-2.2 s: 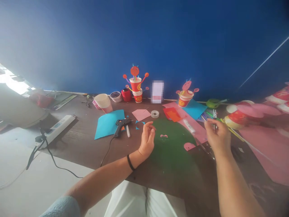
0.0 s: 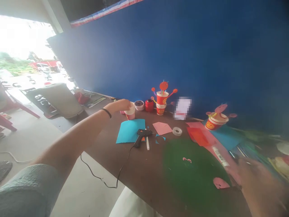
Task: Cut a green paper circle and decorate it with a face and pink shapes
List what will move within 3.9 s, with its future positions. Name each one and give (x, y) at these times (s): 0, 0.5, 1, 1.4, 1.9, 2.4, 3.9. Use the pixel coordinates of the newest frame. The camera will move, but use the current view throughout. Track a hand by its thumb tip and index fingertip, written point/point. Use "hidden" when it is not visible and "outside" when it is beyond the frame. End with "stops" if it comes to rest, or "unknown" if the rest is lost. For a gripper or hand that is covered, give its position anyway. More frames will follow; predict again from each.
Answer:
red paper cup with yellow emblem: hidden hidden (172, 111) (196, 146) (173, 134) (173, 135) (171, 133)
black-handled scissors: (267, 213) (267, 213) (267, 213) (267, 213) (257, 209) (239, 202) (184, 168)

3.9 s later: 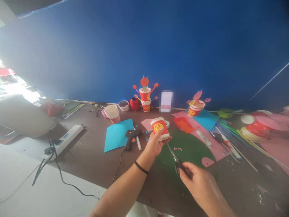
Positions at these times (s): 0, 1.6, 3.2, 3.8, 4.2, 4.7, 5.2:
red paper cup with yellow emblem: (160, 129) (162, 131) (166, 132) (175, 140) (181, 143) (179, 145) (176, 143)
black-handled scissors: (177, 161) (172, 159) (228, 153) (198, 135) (198, 137) stops
left hand: (163, 127)/(165, 129) (161, 128)/(168, 131) (161, 128)/(172, 131) (179, 140)/(180, 134) (189, 151)/(184, 138) (188, 150)/(182, 138) (183, 144)/(179, 135)
right hand: (178, 169)/(179, 173) (175, 159)/(167, 163) (224, 157)/(227, 155) (191, 146)/(192, 141) (189, 148)/(191, 139) (186, 151)/(190, 142) (189, 145)/(192, 141)

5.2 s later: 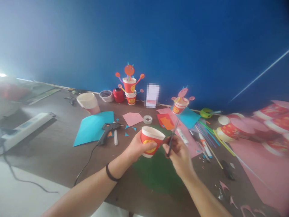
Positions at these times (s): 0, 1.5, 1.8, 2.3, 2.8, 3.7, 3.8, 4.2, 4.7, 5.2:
red paper cup with yellow emblem: (151, 142) (145, 121) (140, 122) (137, 123) (144, 128) (145, 129) (145, 129) (144, 129) (147, 128) (144, 125)
black-handled scissors: (172, 138) (167, 147) (159, 146) (155, 148) (158, 147) (157, 148) (157, 148) (157, 148) (160, 147) (163, 145)
left hand: (157, 144)/(156, 134) (134, 123)/(139, 117) (143, 128)/(142, 122) (142, 128)/(139, 122) (149, 135)/(144, 128) (150, 136)/(146, 128) (149, 136)/(146, 128) (149, 135)/(146, 127) (141, 126)/(146, 125) (136, 123)/(144, 124)
right hand: (163, 145)/(168, 140) (163, 152)/(169, 156) (157, 152)/(164, 157) (151, 156)/(156, 157) (153, 152)/(157, 152) (154, 156)/(159, 155) (154, 156)/(159, 155) (154, 157)/(161, 156) (155, 153)/(163, 156) (162, 148)/(165, 155)

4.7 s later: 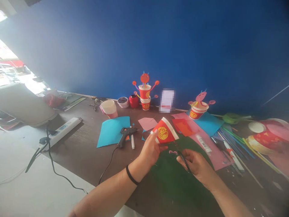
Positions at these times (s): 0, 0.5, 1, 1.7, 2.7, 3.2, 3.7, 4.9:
red paper cup with yellow emblem: (164, 132) (161, 129) (161, 128) (178, 140) (169, 140) (175, 142) (173, 139) (176, 142)
black-handled scissors: (179, 153) (183, 150) (186, 148) (201, 139) (198, 149) (194, 147) (195, 144) (196, 145)
left hand: (158, 130)/(163, 129) (153, 127)/(160, 128) (153, 128)/(160, 129) (171, 141)/(175, 139) (165, 146)/(172, 134) (176, 154)/(174, 132) (177, 147)/(175, 138) (180, 153)/(171, 138)
right hand: (175, 159)/(183, 162) (182, 153)/(186, 161) (184, 153)/(185, 156) (188, 145)/(190, 141) (183, 151)/(184, 147) (183, 148)/(185, 145) (179, 150)/(182, 141) (182, 150)/(185, 141)

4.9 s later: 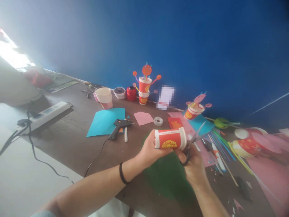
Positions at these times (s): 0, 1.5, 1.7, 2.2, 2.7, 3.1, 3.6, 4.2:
red paper cup with yellow emblem: (170, 139) (167, 147) (167, 147) (166, 147) (166, 147) (162, 143) (165, 146) (168, 141)
black-handled scissors: (190, 144) (192, 146) (193, 145) (194, 145) (194, 146) (193, 144) (193, 146) (197, 148)
left hand: (174, 151)/(166, 135) (175, 155)/(174, 139) (174, 153)/(176, 141) (174, 150)/(175, 141) (173, 149)/(173, 141) (168, 145)/(167, 137) (171, 149)/(170, 140) (172, 149)/(170, 137)
right hand: (175, 148)/(178, 139) (176, 149)/(181, 143) (178, 151)/(181, 143) (177, 149)/(182, 144) (177, 149)/(182, 145) (179, 148)/(181, 144) (177, 149)/(181, 146) (181, 146)/(185, 145)

